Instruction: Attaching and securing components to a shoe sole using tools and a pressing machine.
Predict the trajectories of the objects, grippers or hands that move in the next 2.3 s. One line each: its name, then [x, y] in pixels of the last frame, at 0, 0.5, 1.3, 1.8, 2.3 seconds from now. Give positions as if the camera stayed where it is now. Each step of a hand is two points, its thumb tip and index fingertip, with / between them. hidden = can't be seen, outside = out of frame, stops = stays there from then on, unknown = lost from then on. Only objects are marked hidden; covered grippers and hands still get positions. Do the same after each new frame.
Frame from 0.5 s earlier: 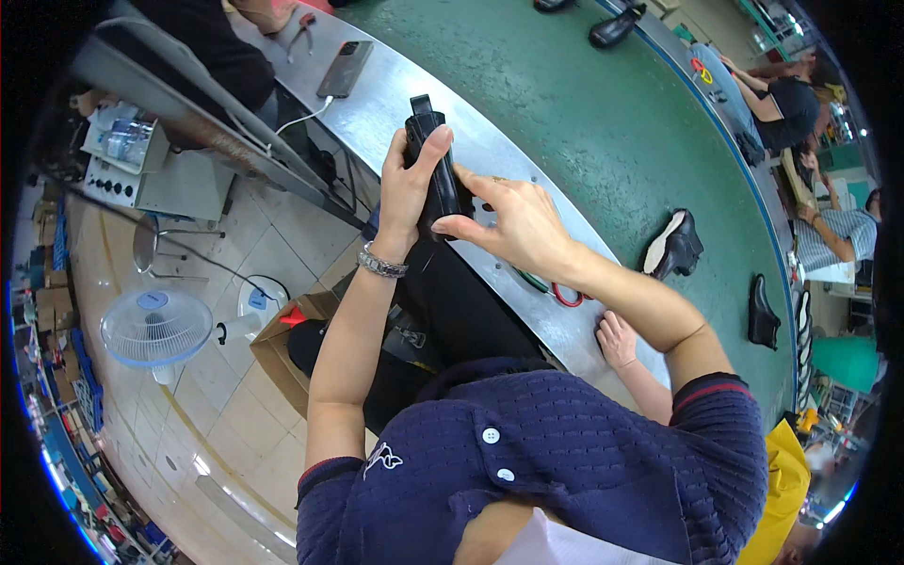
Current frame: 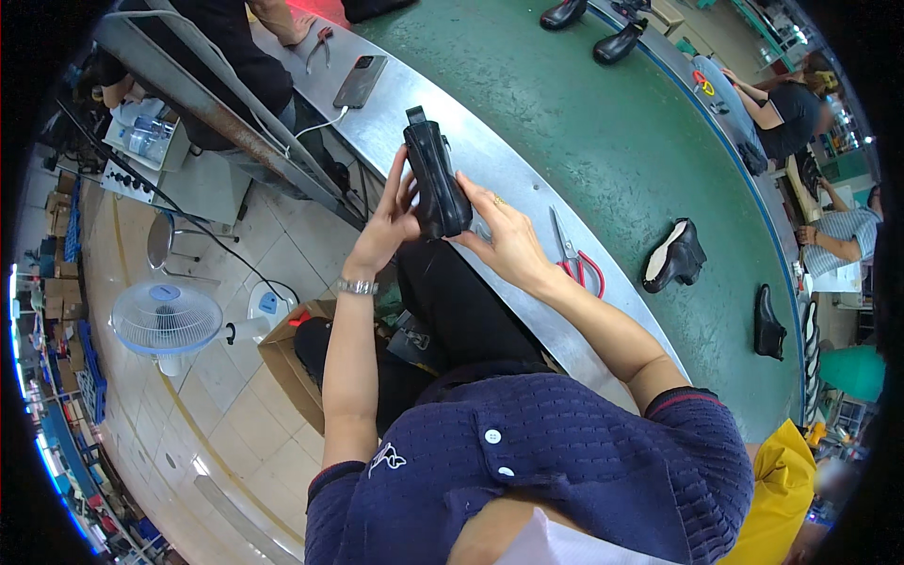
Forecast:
black ankle boot with white sole: [436, 181] [393, 250] [347, 362] [362, 345] [366, 367]
green-handled lasting pliers: hidden hidden [502, 254] [430, 296] [369, 347]
left hand: [420, 219]/[404, 151] [418, 293]/[360, 227] [314, 350]/[336, 335] [316, 348]/[319, 323] [323, 330]/[323, 311]
right hand: [457, 237]/[459, 172] [423, 259]/[415, 215] [506, 273]/[507, 241] [419, 304]/[412, 280] [342, 353]/[348, 323]

